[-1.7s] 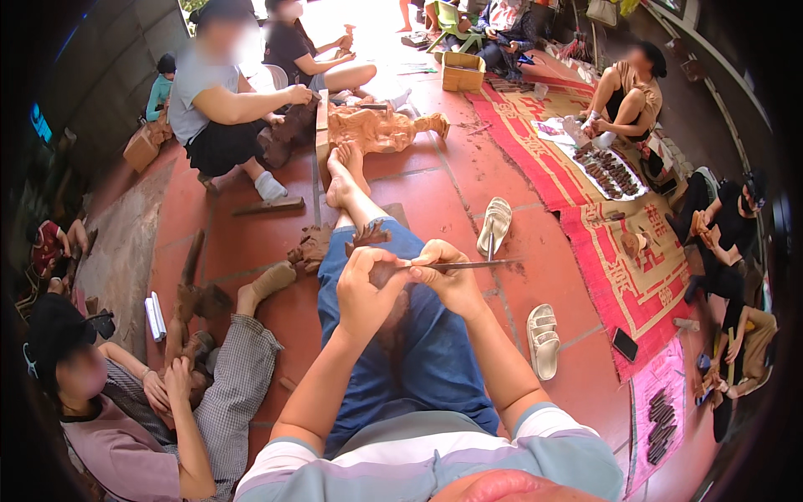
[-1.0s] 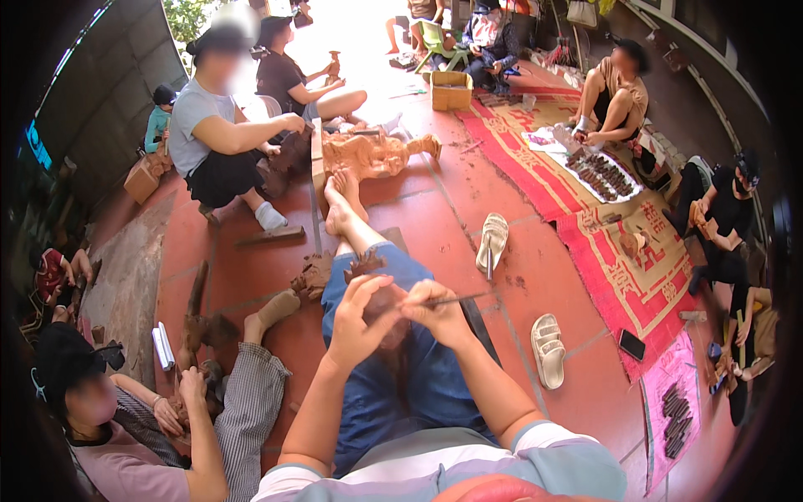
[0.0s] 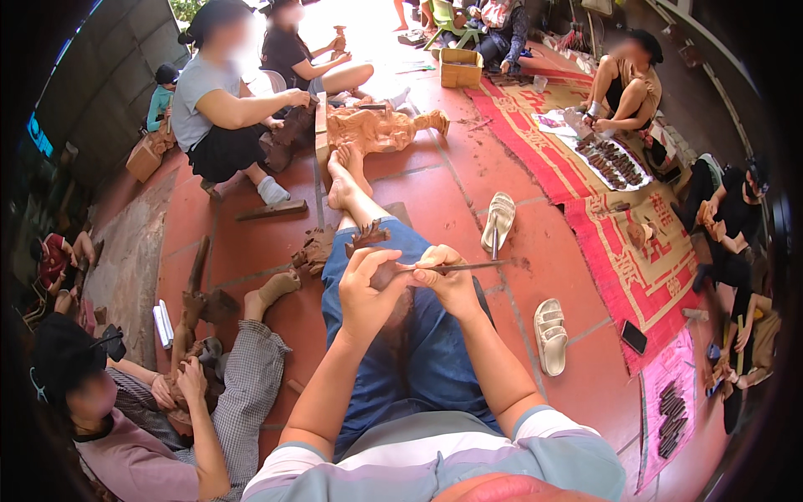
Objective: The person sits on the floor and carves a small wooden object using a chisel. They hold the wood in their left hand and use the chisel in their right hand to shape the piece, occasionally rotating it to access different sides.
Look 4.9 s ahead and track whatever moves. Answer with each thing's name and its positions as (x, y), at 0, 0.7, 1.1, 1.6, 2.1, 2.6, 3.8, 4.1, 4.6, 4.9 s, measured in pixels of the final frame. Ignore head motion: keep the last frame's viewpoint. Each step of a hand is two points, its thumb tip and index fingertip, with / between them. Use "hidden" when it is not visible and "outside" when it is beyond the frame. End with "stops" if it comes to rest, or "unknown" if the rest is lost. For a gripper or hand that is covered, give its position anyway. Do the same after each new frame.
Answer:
long flat metal chisel: (452, 267) (452, 266) (452, 266) (472, 270) (451, 305) (443, 259) (452, 299) (455, 312) (464, 294) (439, 311)
left hand: (403, 274)/(394, 254) (410, 276)/(396, 260) (409, 274)/(395, 257) (395, 287)/(383, 248) (389, 297)/(379, 255) (405, 269)/(386, 262) (405, 281)/(393, 246) (406, 282)/(392, 250) (404, 283)/(393, 252) (405, 292)/(390, 246)
right hand: (415, 273)/(421, 270) (417, 273)/(424, 266) (417, 270)/(427, 267) (431, 263)/(436, 262) (398, 299)/(399, 289) (410, 271)/(414, 268) (402, 291)/(403, 288) (402, 293)/(404, 292) (413, 284)/(423, 286) (398, 294)/(408, 296)

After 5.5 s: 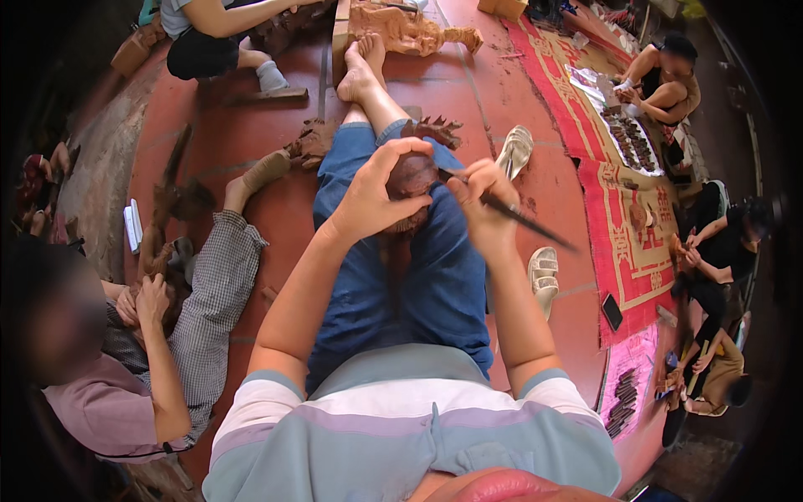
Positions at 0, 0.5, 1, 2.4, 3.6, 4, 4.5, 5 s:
dark brown wooden figurine: (409, 184) (408, 183) (411, 183) (409, 184) (404, 186) (410, 183) (426, 177) (411, 184)
long flat metal chisel: (506, 211) (514, 207) (501, 225) (488, 211) (484, 207) (489, 192) (503, 200) (489, 206)
left hand: (425, 201)/(425, 149) (424, 205)/(424, 151) (427, 192)/(424, 149) (435, 197)/(420, 152) (427, 186)/(411, 157) (431, 183)/(417, 154) (449, 180)/(435, 153) (427, 186)/(420, 159)
right hand: (450, 185)/(463, 195) (459, 181)/(475, 192) (441, 197)/(451, 204) (451, 188)/(461, 192) (443, 190)/(458, 194) (451, 184)/(461, 183) (466, 180)/(478, 181) (442, 189)/(459, 189)

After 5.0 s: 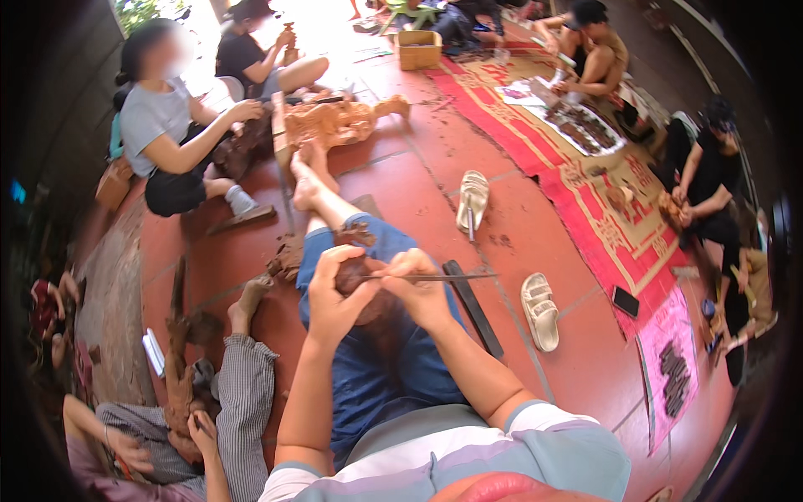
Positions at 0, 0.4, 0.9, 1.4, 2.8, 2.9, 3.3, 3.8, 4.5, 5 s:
long flat metal chisel: (430, 277) (425, 264) (431, 275) (420, 263) (451, 275) (444, 281) (438, 278) (432, 283) (425, 284) (425, 270)
left hand: (373, 278)/(359, 258) (372, 275)/(359, 258) (372, 278)/(358, 262) (381, 270)/(364, 258) (373, 298)/(346, 248) (368, 294)/(344, 246) (372, 274)/(350, 248) (365, 277)/(352, 255) (362, 273)/(348, 255) (360, 268)/(346, 249)
right hand: (384, 278)/(398, 273) (385, 270)/(397, 267) (386, 279)/(399, 276) (391, 265)/(405, 263) (415, 266)/(417, 259) (403, 273)/(405, 265) (382, 276)/(387, 272) (370, 280)/(378, 278) (366, 283)/(375, 278) (373, 266)/(383, 266)

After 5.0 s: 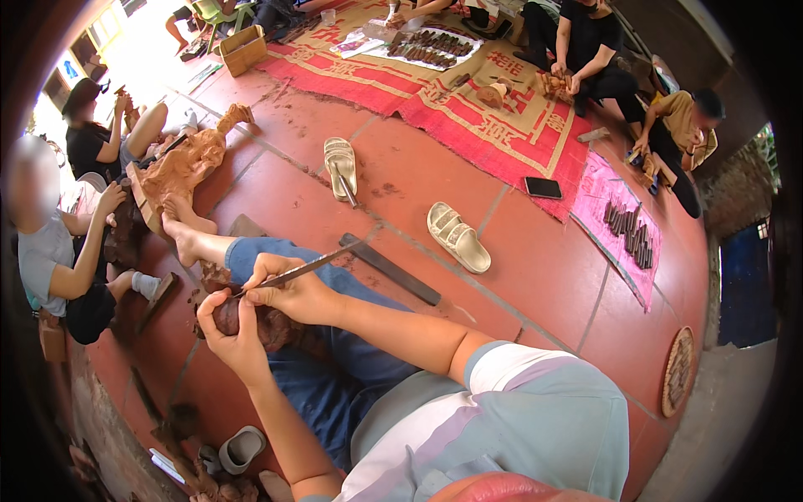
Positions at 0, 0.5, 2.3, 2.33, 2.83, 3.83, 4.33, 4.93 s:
dark brown wooden figurine: (240, 319) (244, 320) (242, 313) (243, 313) (242, 317) (253, 304) (251, 302) (241, 312)
long flat metal chisel: (297, 271) (301, 280) (298, 271) (305, 271) (302, 293) (314, 277) (310, 271) (315, 263)
left hand: (244, 302)/(222, 292) (254, 307)/(228, 296) (252, 298)/(228, 293) (253, 299)/(229, 294) (251, 313)/(226, 300) (227, 310)/(235, 310) (227, 309)/(235, 307) (218, 333)/(216, 293)
right hand: (247, 296)/(257, 290) (255, 309)/(260, 301) (262, 291)/(268, 286) (262, 293)/(267, 289) (263, 307)/(262, 302) (270, 280)/(270, 275) (271, 283)/(271, 276) (276, 275)/(275, 270)

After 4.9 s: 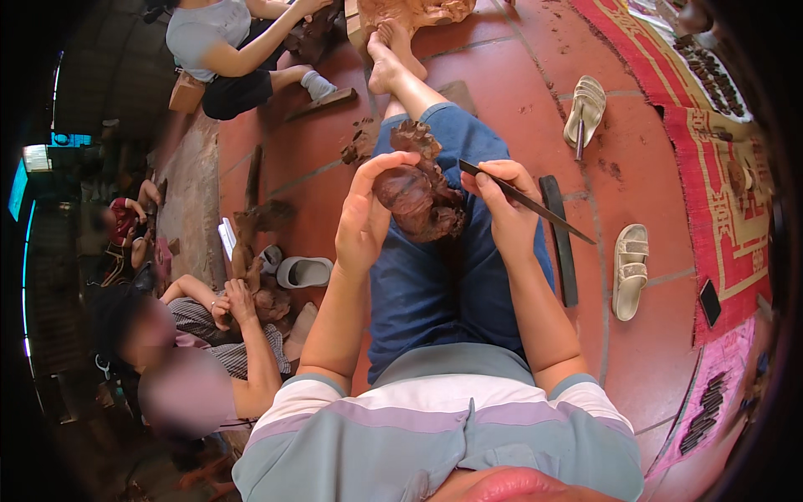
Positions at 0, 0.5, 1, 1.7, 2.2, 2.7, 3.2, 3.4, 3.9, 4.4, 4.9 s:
dark brown wooden figurine: (415, 195) (416, 197) (419, 198) (413, 198) (426, 194) (410, 206) (413, 215) (413, 213) (418, 209) (415, 210) (424, 197)
long flat metal chisel: (524, 200) (479, 228) (526, 223) (482, 229) (502, 179) (475, 192) (485, 161) (479, 157) (482, 124) (473, 124) (469, 83)
left hand: (374, 201)/(399, 154) (436, 211)/(415, 161) (453, 208)/(423, 172) (438, 199)/(429, 167) (443, 186)/(433, 153) (423, 187)/(427, 173) (415, 192)/(416, 189) (427, 189)/(425, 187) (418, 176)/(422, 169) (429, 181)/(430, 171) (441, 157)/(441, 157)
right hand: (477, 178)/(480, 172) (433, 223)/(438, 210) (443, 214)/(453, 208) (423, 208)/(436, 204) (422, 185)/(436, 183) (405, 196)/(421, 191) (421, 187)/(421, 177) (421, 185)/(420, 177) (431, 174)/(423, 167) (431, 174)/(427, 167) (430, 147)/(426, 137)

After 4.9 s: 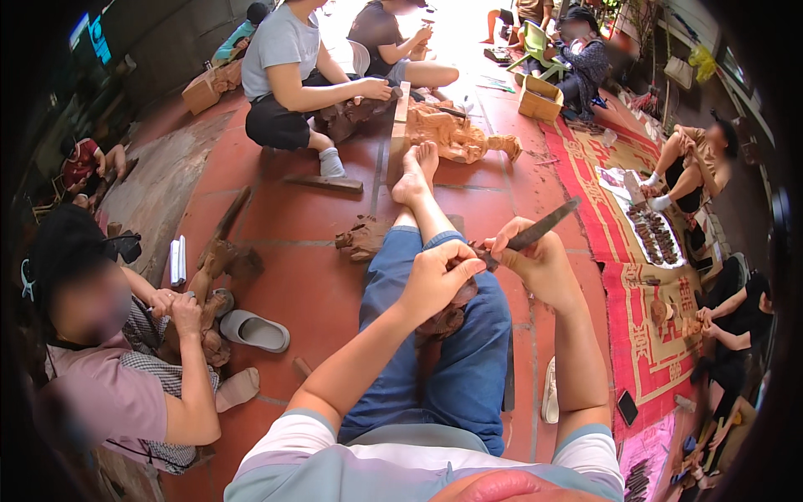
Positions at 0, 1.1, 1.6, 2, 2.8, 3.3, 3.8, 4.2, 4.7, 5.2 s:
long flat metal chisel: (533, 231) (531, 229) (527, 224) (529, 223) (521, 214) (514, 226) (515, 219) (511, 211) (519, 227) (533, 222)
left hand: (476, 270)/(473, 270) (472, 272)/(469, 271) (476, 266)/(475, 266) (470, 266)/(469, 266) (469, 260)/(468, 263) (462, 265)/(463, 264) (467, 262)/(467, 263) (462, 259)/(465, 258) (461, 265)/(464, 264) (466, 267)/(468, 263)
right hand: (493, 260)/(495, 253) (489, 262)/(492, 258) (493, 252)/(492, 247) (485, 255)/(489, 252) (485, 250)/(487, 244) (480, 254)/(482, 247) (480, 248)/(486, 241) (479, 241)/(484, 235) (481, 253)/(486, 246) (490, 251)/(495, 244)

